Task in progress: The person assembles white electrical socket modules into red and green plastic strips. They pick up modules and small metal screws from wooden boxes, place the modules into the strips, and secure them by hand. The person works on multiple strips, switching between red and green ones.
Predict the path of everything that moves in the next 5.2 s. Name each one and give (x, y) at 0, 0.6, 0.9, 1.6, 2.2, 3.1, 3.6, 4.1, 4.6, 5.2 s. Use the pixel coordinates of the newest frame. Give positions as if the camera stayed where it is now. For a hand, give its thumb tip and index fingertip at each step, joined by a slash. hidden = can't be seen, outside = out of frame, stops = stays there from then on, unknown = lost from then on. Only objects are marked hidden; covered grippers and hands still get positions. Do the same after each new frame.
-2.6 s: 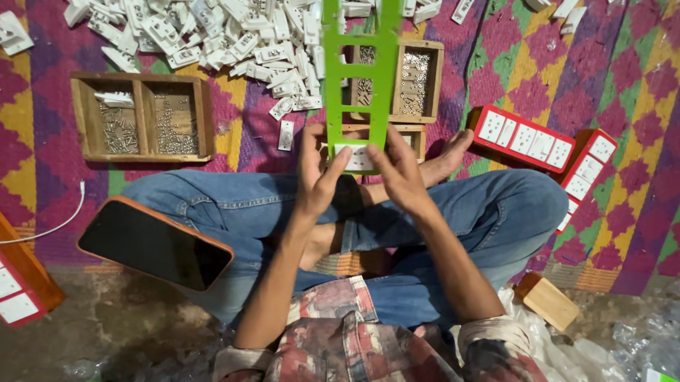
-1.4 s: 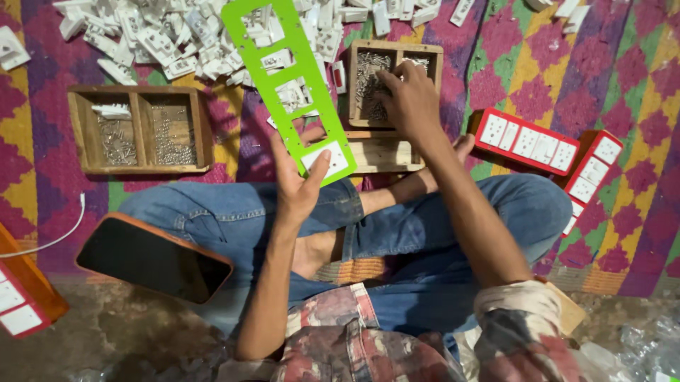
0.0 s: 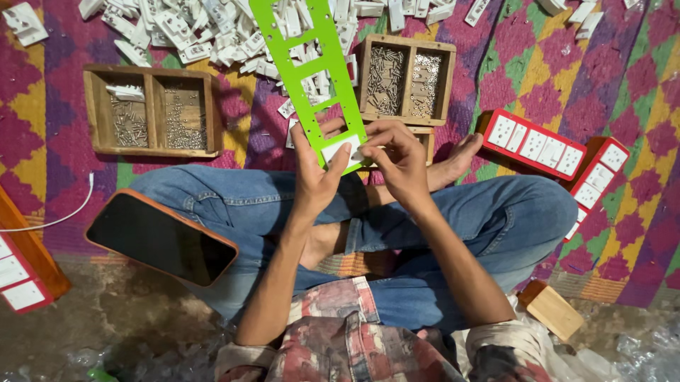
green plastic strip: (311, 74) (307, 77) (316, 82) (362, 197) (304, 164) (338, 180) (347, 183) (350, 186) (350, 187) (345, 183)
white socket module: (342, 153) (346, 149) (361, 142) (422, 197) (289, 109) (334, 126) (351, 132) (357, 136) (359, 138) (345, 130)
left hand: (347, 146)/(321, 118) (348, 143)/(321, 117) (353, 144)/(294, 111) (408, 227)/(422, 182) (258, 128)/(300, 102) (303, 133)/(353, 124) (324, 137)/(360, 134) (328, 140)/(368, 137) (328, 141)/(371, 140) (312, 138)/(357, 125)
right hand: (363, 148)/(366, 145) (365, 143)/(374, 133) (384, 130)/(391, 124) (425, 161)/(430, 153) (432, 99)/(429, 89) (424, 94)/(429, 92) (373, 142)/(373, 129) (375, 141)/(375, 129) (373, 140)/(384, 131) (366, 170)/(373, 135)

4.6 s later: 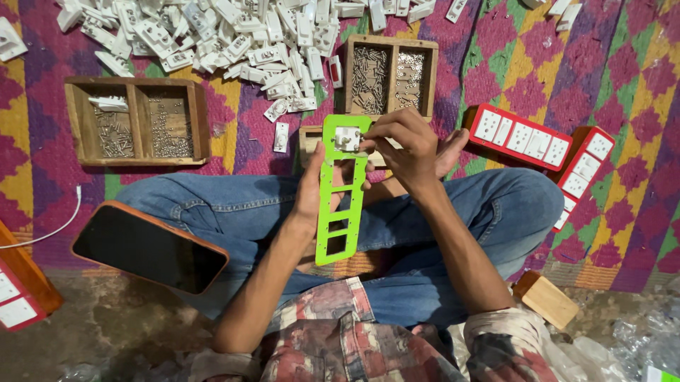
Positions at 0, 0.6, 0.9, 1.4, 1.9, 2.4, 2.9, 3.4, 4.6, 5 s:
green plastic strip: (341, 188) (335, 184) (335, 184) (334, 184) (333, 183) (334, 183) (327, 151) (352, 154) (362, 120) (370, 136)
white socket module: (347, 139) (333, 133) (333, 133) (329, 132) (329, 132) (330, 132) (289, 115) (318, 154) (315, 141) (329, 149)
left hand: (317, 144)/(360, 141) (301, 141)/(345, 127) (302, 142)/(342, 128) (298, 140)/(342, 129) (298, 140)/(340, 128) (298, 141)/(341, 129) (281, 137)/(284, 116) (332, 149)/(313, 128) (324, 134)/(319, 122) (338, 137)/(335, 128)
right hand: (361, 141)/(371, 132) (355, 171)/(360, 136) (353, 170)/(359, 145) (353, 169)/(359, 132) (353, 165)/(352, 135) (351, 161)/(350, 142) (350, 167)/(343, 143) (396, 134)/(391, 122) (459, 145)/(477, 152) (329, 51)/(333, 41)

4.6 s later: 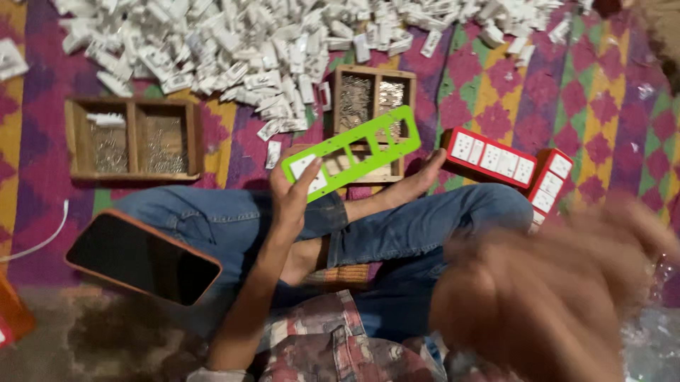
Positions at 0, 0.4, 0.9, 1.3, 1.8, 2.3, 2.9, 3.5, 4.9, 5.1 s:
green plastic strip: (352, 154) (359, 169) (357, 168) (358, 166) (356, 165) (357, 163) (358, 163) (359, 163) (365, 169) (364, 172)
white socket module: (308, 173) (321, 181) (321, 181) (320, 180) (317, 179) (317, 179) (317, 178) (319, 178) (326, 178) (327, 181)
left hand: (317, 167)/(311, 156) (330, 170)/(326, 162) (330, 169)/(326, 164) (328, 167)/(326, 160) (326, 167)/(324, 160) (327, 166)/(325, 159) (326, 165)/(325, 159) (327, 165)/(324, 158) (334, 170)/(332, 161) (336, 169)/(331, 161)
right hand: (446, 168)/(461, 173) (323, 94)/(326, 86) (308, 104)/(314, 99) (368, 235)/(410, 252) (425, 354)/(432, 344) (411, 353)/(417, 339) (364, 321)/(378, 307) (325, 302)/(338, 287) (268, 312)/(269, 303) (276, 272)/(283, 268)

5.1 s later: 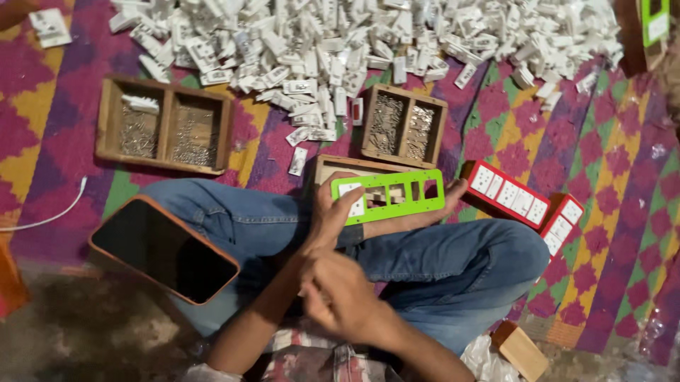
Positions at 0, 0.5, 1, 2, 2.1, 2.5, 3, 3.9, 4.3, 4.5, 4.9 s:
green plastic strip: (389, 195) (379, 185) (369, 177) (365, 181) (363, 176) (368, 178) (367, 177) (371, 184) (376, 183) (371, 178) (385, 174)
white socket module: (351, 198) (343, 190) (329, 187) (326, 192) (326, 188) (332, 189) (329, 187) (335, 190) (336, 195) stops
white switch module: hidden hidden hidden hidden hidden hidden hidden (317, 77) (359, 100) (385, 151) (360, 187)
left hand: (361, 189)/(358, 179) (351, 182)/(348, 172) (337, 177)/(337, 167) (334, 178)/(334, 169) (334, 179)/(333, 170) (339, 178)/(339, 169) (334, 176)/(337, 170) (346, 181)/(348, 173) (347, 185)/(345, 174) (343, 183)/(340, 175) (355, 191)/(348, 173)
right hand: (303, 287)/(311, 284) (379, 111)/(388, 123) (448, 261)/(419, 268) (327, 322)/(330, 307) (353, 321)/(338, 304) (375, 69)/(384, 80) (354, 83)/(352, 77) (317, 82)/(325, 62) (368, 108)/(378, 110) (397, 163)/(403, 166) (368, 202)/(376, 197)

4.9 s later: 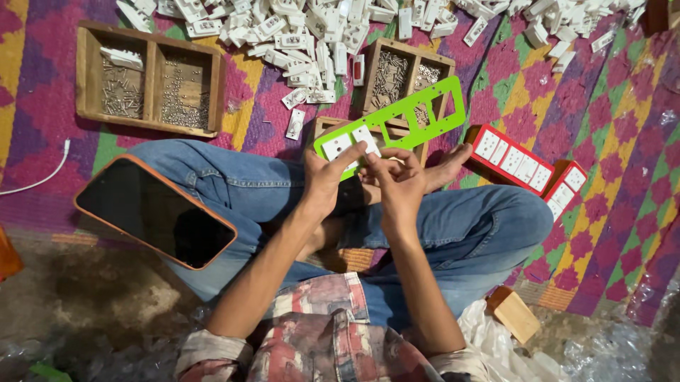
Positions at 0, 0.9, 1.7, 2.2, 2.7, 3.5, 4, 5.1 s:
green plastic strip: (393, 127) (394, 132) (334, 92) (343, 90) (351, 99) (380, 133) (380, 132) (374, 148)
white socket module: (339, 151) (338, 151) (282, 130) (291, 129) (300, 131) (332, 147) (342, 155) (347, 161)
white switch module: (365, 141) (363, 142) (308, 118) (317, 116) (325, 120) (357, 138) (365, 144) (368, 151)
left hand: (361, 146)/(353, 127) (367, 153)/(355, 128) (312, 121)/(295, 103) (322, 121)/(302, 101) (329, 126)/(311, 104) (357, 150)/(349, 128) (363, 155)/(360, 129) (368, 160)/(368, 139)
right hand: (374, 158)/(382, 152) (373, 160)/(378, 143) (413, 105)/(414, 89) (393, 95)/(394, 87) (427, 83)/(436, 80) (371, 146)/(376, 139) (360, 151)/(372, 141) (361, 161)/(378, 136)

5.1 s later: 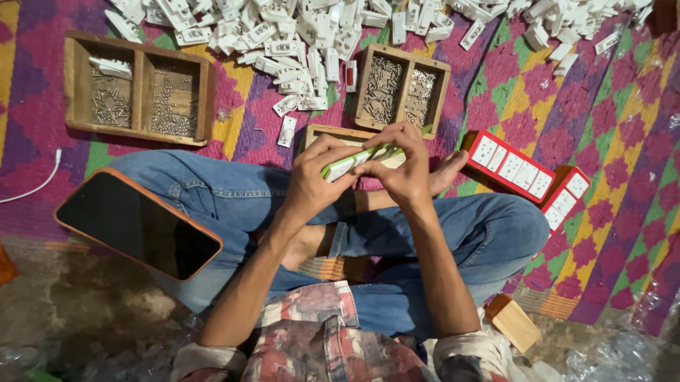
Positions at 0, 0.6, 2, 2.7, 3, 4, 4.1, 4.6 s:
green plastic strip: (367, 157) (370, 156) (378, 155) (385, 140) (393, 145) (405, 143) (397, 125) (269, 62)
white socket module: (339, 170) (343, 169) (343, 172) (322, 140) (329, 144) (336, 158) (326, 158) (309, 149)
white switch module: (360, 159) (366, 158) (365, 160) (349, 139) (356, 145) (355, 156) (342, 148) (298, 123)
left hand: (360, 169)/(359, 148) (362, 171)/(361, 151) (362, 171)/(360, 149) (356, 157)/(317, 108) (373, 174)/(360, 126) (375, 183)/(348, 139) (363, 174)/(332, 129) (255, 128)/(303, 103)
right hand: (354, 169)/(370, 145) (360, 169)/(372, 148) (367, 166)/(373, 147) (450, 122)/(448, 120) (461, 124)/(460, 122) (480, 122)/(470, 110) (488, 114)/(466, 98) (426, 93)/(428, 84)

